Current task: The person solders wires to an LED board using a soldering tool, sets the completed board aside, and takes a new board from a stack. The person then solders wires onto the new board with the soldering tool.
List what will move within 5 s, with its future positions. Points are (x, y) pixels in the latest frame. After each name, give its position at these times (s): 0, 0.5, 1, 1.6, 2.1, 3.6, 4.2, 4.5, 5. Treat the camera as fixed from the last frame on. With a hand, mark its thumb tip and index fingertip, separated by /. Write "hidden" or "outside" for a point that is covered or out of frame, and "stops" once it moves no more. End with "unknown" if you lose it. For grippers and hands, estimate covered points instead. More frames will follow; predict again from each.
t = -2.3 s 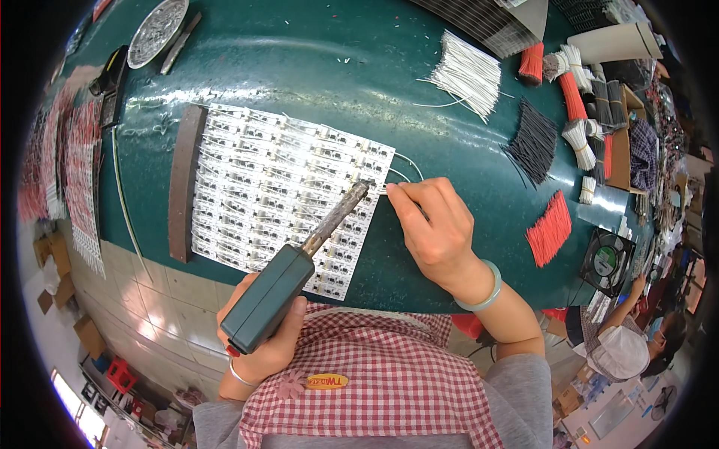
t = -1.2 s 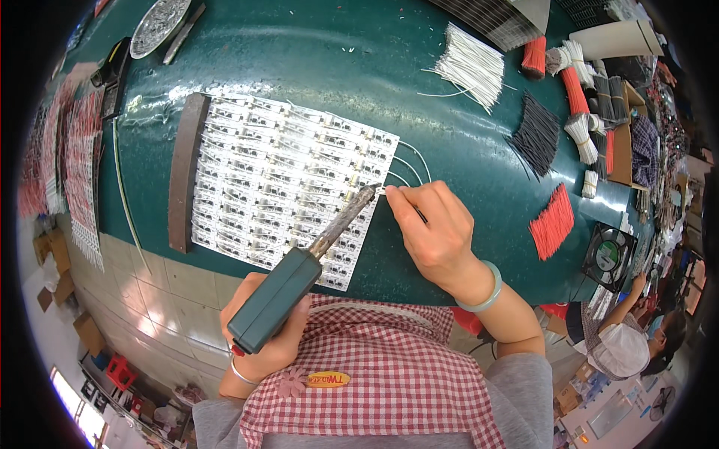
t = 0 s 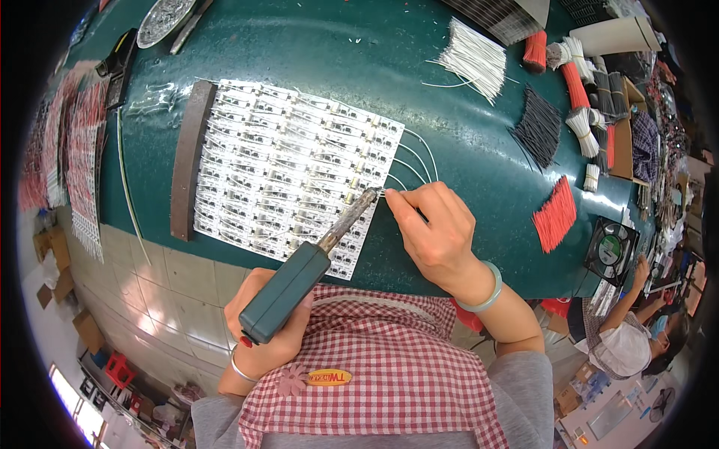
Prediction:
dark green soldering gun: (298, 278) (286, 286) (294, 289) (281, 298) (292, 303) (288, 311) (288, 309) (277, 309) (263, 289)
small bunch of white wires: (386, 193) (385, 204) (381, 206) (381, 206) (376, 220) (373, 229) (372, 229) (372, 229) hidden
left hand: (306, 292)/(297, 280) (299, 304)/(288, 284) (303, 304)/(292, 289) (297, 310)/(286, 294) (297, 314)/(287, 295) (296, 323)/(286, 312) (294, 323)/(286, 315) (291, 325)/(282, 313) (282, 307)/(270, 290)
right hand: (403, 213)/(395, 195) (403, 215)/(394, 203) (398, 219)/(391, 207) (398, 224)/(391, 208) (392, 229)/(386, 221) (389, 240)/(382, 232) (388, 242)/(382, 234) (387, 239)/(381, 234) (449, 110)/(454, 98)

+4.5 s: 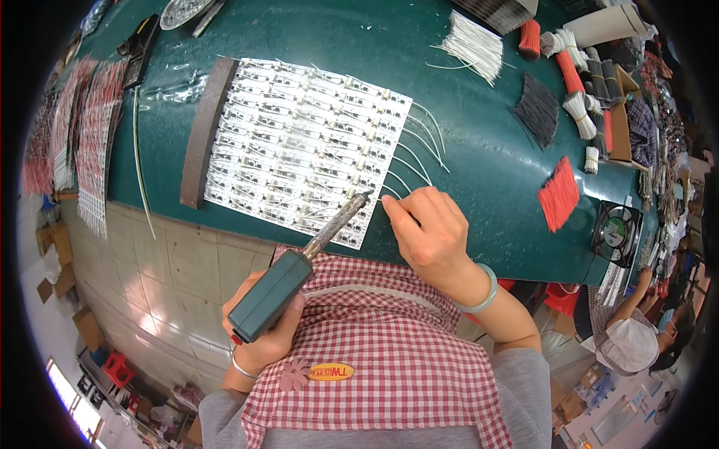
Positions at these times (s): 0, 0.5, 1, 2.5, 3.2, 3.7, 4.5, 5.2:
dark green soldering gun: (283, 283) (270, 259) (266, 257) (264, 282) (296, 286) (298, 284) (300, 282) (220, 229)
single white wire: (449, 67) (447, 67) (456, 60) (406, 192) (376, 212) stops
left hand: (296, 301)/(288, 287) (289, 279)/(278, 261) (286, 276)/(272, 258) (285, 300)/(271, 281) (299, 304)/(293, 288) (302, 302)/(295, 289) (303, 302)/(294, 286) (238, 255)/(218, 239)
right hand: (396, 211)/(391, 202) (452, 88)/(457, 76) (464, 62)/(469, 57) (427, 199)/(419, 187) (392, 231)/(383, 214) (392, 232)/(383, 214) (394, 230)/(385, 214) (392, 222)/(386, 215)

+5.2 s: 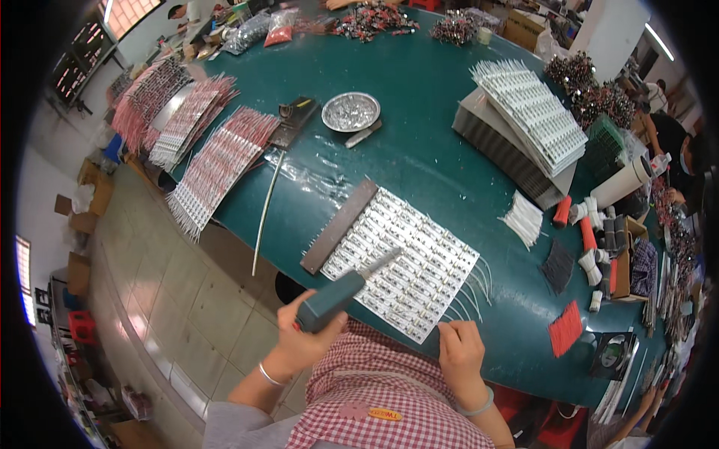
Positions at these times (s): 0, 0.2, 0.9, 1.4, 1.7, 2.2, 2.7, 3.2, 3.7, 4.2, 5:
dark green soldering gun: (339, 294) (305, 223) (334, 121) (345, 136) (296, 104) (298, 116) (306, 114) (342, 115) (299, 115) (313, 117) (308, 110)
left hand: (344, 316)/(334, 300) (314, 246)/(289, 222) (324, 140)/(322, 129) (325, 152)/(326, 139) (312, 125)/(307, 122) (309, 132)/(307, 132) (307, 135)/(301, 130) (326, 133)/(324, 123) (308, 132)/(304, 132) (307, 142)/(303, 134) (318, 130)/(313, 128)

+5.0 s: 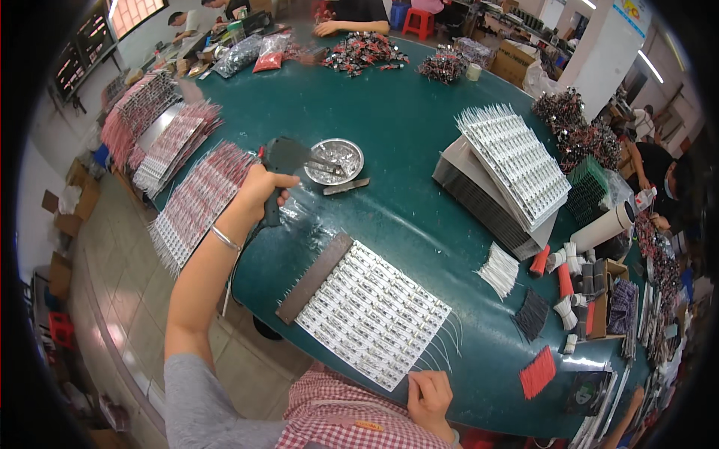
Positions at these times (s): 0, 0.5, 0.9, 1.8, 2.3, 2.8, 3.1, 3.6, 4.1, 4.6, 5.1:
dark green soldering gun: (288, 156) (278, 157) (286, 159) (327, 193) (289, 160) (284, 163) (297, 180) (280, 176) (309, 374) (325, 405) (311, 394)
left hand: (296, 178)/(292, 174) (284, 176)/(280, 174) (298, 176)/(295, 176) (296, 200)/(304, 188) (300, 185)/(296, 182) (290, 191)/(287, 185) (289, 200)/(290, 180) (286, 196)/(278, 188) (322, 397)/(315, 370) (328, 421)/(328, 408) (320, 407)/(316, 392)

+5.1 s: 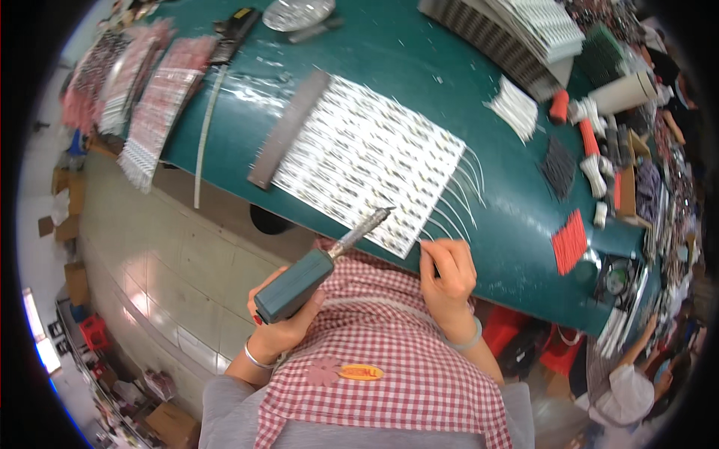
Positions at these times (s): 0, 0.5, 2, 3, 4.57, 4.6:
dark green soldering gun: (304, 278) (229, 36) (256, 37) (217, 47) (367, 160) (376, 152)
single white wire: (421, 241) (436, 250) (429, 251) (426, 249) hidden hidden
left hand: (318, 294)/(310, 274) (235, 57)/(226, 45) (248, 55)/(243, 44) (240, 63)/(241, 59) (393, 194)/(401, 194) (394, 193)/(399, 192)
right hand: (427, 251)/(428, 242) (441, 256)/(442, 250) (434, 256)/(434, 252) (428, 254)/(431, 252) (429, 238)/(433, 231) (428, 235)/(431, 229)

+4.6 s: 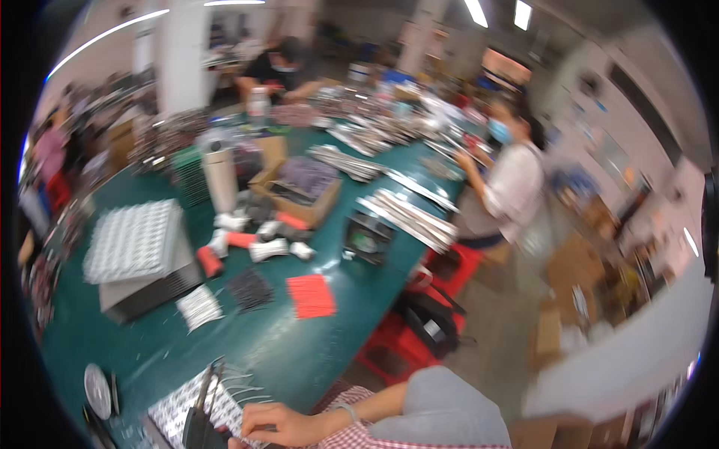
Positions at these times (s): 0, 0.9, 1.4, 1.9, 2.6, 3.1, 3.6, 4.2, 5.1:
dark green soldering gun: (200, 428) (226, 429) (230, 427) (233, 426) (236, 427) (233, 426) outside outside outside
left hand: (228, 432)/(232, 425) (263, 441)/(246, 431) (263, 436)/(241, 419) (267, 435)/(240, 417) (270, 436)/(246, 420) (263, 437)/(243, 419) outside/(238, 448) outside outside
right hand: (255, 429)/(251, 426) (275, 441)/(268, 439) (278, 433)/(270, 432) (280, 432)/(272, 431) (282, 434)/(276, 433) (280, 437)/(273, 436) (279, 426)/(273, 427) (282, 427)/(274, 427) unknown

